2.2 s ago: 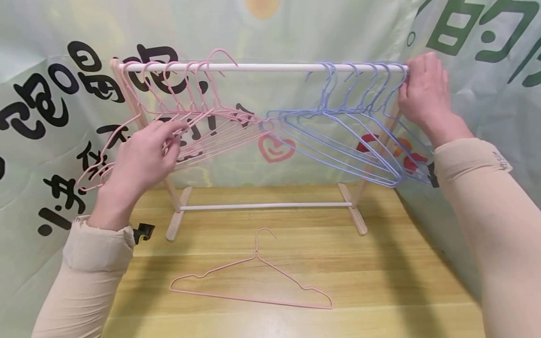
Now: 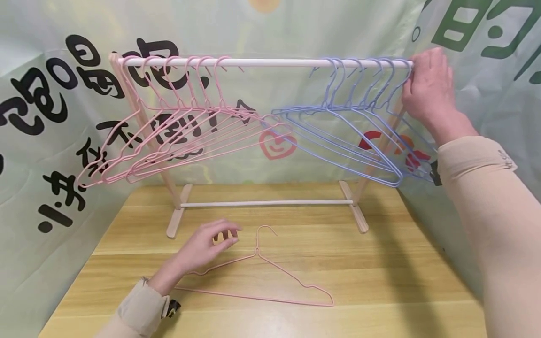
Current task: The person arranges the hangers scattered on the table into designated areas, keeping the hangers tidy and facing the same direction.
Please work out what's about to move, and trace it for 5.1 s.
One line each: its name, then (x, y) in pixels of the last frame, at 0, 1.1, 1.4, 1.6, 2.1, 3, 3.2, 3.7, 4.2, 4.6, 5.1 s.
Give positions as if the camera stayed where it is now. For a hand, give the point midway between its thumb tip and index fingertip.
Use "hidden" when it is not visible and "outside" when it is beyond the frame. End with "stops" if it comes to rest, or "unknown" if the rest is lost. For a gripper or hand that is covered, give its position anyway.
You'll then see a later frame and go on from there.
pink wire hanger: (255, 277) (255, 277) (255, 277) (256, 277) (254, 269) (237, 224) (230, 202) (219, 142) (228, 132) (237, 134) (241, 135)
left hand: (243, 237) (239, 261) (238, 261) (238, 262) (238, 257) (222, 219) (214, 201) (199, 137) (214, 117) (226, 117) (229, 125)

